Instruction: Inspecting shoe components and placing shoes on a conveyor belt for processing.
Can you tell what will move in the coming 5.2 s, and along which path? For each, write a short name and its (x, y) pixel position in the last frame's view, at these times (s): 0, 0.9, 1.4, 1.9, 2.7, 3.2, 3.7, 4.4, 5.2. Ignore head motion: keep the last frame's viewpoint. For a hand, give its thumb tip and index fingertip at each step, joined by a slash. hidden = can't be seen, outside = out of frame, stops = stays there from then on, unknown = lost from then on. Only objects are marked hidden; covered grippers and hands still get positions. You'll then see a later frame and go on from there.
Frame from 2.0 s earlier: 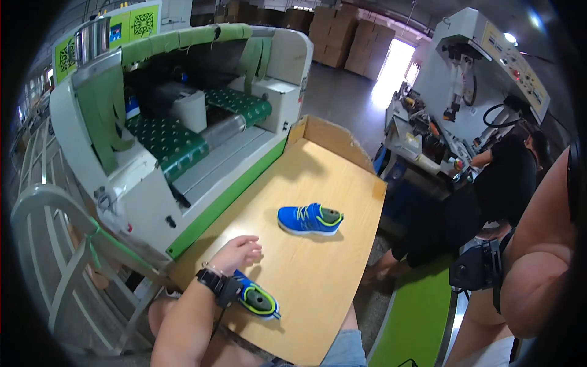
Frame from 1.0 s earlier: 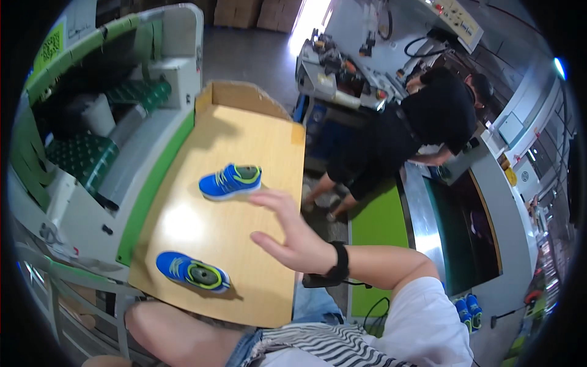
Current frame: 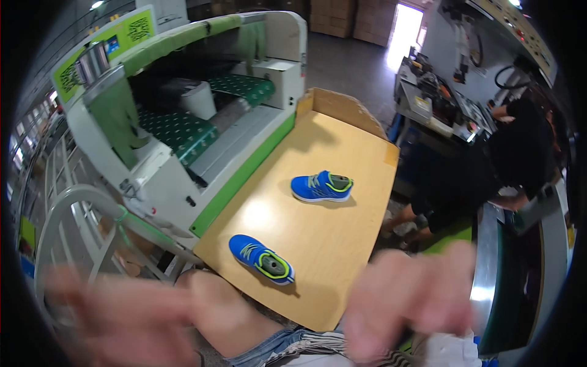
blue sneaker with lime trim: (260, 260) (260, 260) (260, 260) (260, 260) (260, 260) (260, 260) (260, 260) (283, 141) (233, 73)
blue sneaker with lime trim: (322, 187) (322, 187) (322, 187) (322, 187) (322, 187) (315, 191) (242, 164) (176, 116) (176, 116)

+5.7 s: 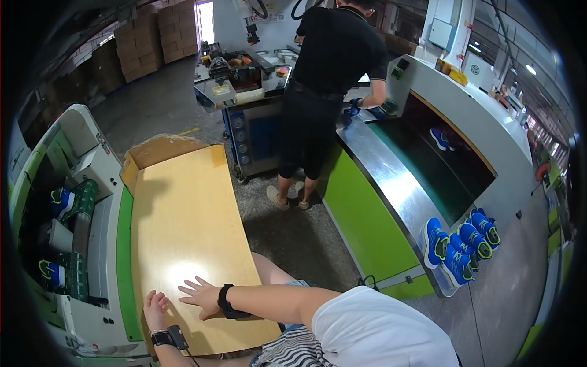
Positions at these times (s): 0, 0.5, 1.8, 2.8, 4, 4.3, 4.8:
left hand: (155, 294)/(155, 290) (156, 295)/(155, 290) (179, 294)/(162, 285) unknown

